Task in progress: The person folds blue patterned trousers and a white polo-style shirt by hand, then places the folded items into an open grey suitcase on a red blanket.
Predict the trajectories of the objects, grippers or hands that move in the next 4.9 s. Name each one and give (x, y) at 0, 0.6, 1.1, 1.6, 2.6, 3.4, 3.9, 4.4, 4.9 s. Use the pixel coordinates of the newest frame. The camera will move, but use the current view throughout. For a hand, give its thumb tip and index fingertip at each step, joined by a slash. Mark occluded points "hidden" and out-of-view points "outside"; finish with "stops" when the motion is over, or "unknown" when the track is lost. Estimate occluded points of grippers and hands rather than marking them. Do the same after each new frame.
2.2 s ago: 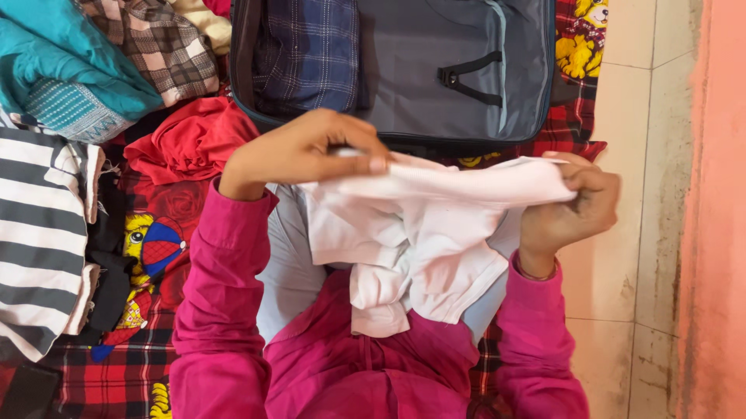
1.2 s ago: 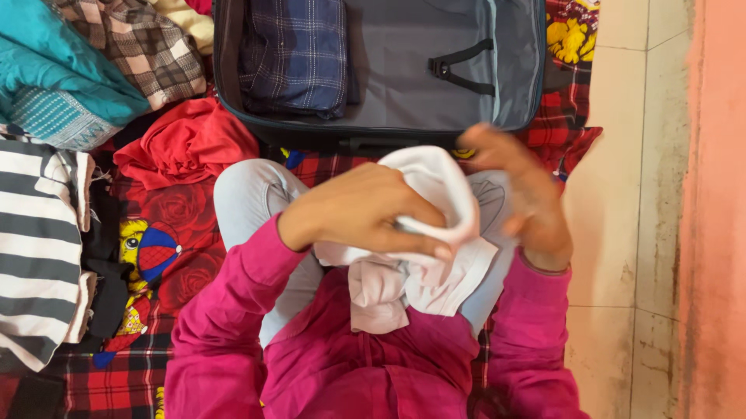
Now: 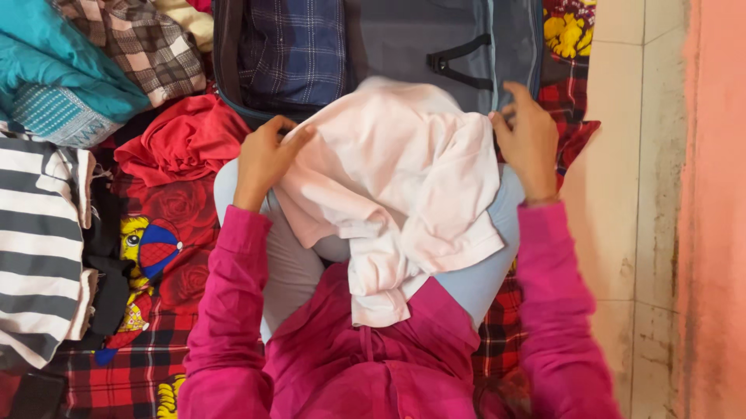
white polo shirt: (390, 186) (406, 181) (378, 127) (373, 91) (379, 157) (393, 173) (391, 209) (393, 233) (402, 230)
left hand: (306, 126)/(301, 130) (228, 141)/(234, 149) (185, 63)/(158, 43) outside (330, 254)/(326, 259) (244, 223)/(229, 177) (244, 330)/(238, 314) (257, 362)/(248, 356) (277, 388)/(274, 398)
right hand: (489, 119)/(504, 82) (611, 184)/(614, 167) (607, 29)/(602, 19) outside (448, 221)/(453, 210) (555, 203)/(561, 199) (498, 304)/(499, 291) (520, 365)/(522, 359) (507, 379)/(508, 374)

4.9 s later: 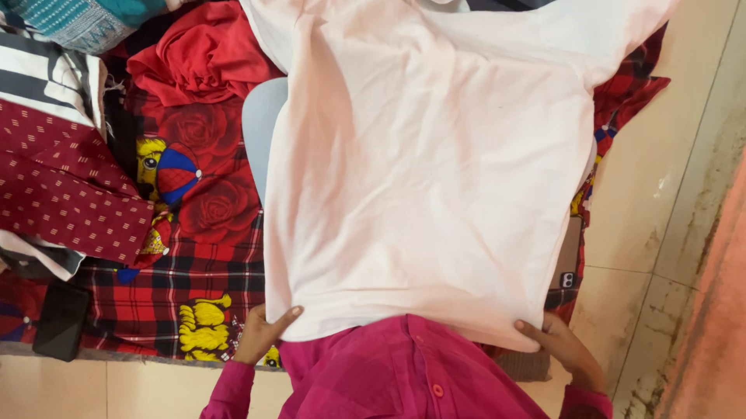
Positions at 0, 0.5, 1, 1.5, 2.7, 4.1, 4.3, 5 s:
white polo shirt: (431, 169) (422, 160) (414, 128) (408, 124) hidden (381, 121) (380, 122) (405, 143)
left hand: (296, 311)/(291, 319) (220, 191)/(204, 182) (269, 8)/(285, 47) outside unknown
right hand: (518, 325)/(517, 320) (557, 220)/(572, 214) (404, 63)/(416, 7) (407, 59)/(422, 7) (333, 113)/(336, 64) outside outside (367, 64)/(358, 22)

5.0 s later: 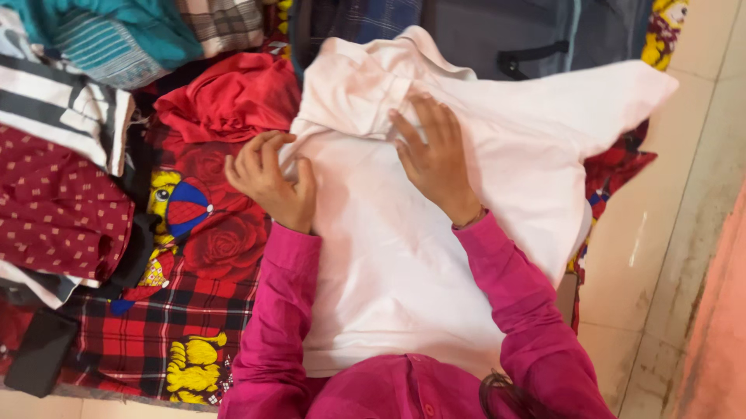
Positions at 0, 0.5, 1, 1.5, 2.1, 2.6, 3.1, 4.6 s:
white polo shirt: (425, 209) (438, 211) (433, 214) (442, 217) (444, 214) (418, 212) (431, 201) (427, 217)
left hand: (297, 156)/(289, 139) (404, 204)/(421, 195) (465, 175)/(480, 132) (461, 181)/(475, 137) (459, 153)/(467, 111) (372, 47)/(348, 43) (355, 46)/(348, 31) (361, 67)/(347, 57)
right hand: (396, 140)/(394, 108) (601, 157)/(640, 159) (600, 149)/(588, 142) (535, 150)/(532, 130) (546, 123)/(546, 112) (509, 121)/(519, 128) (538, 98)/(545, 75) (511, 139)/(509, 119)

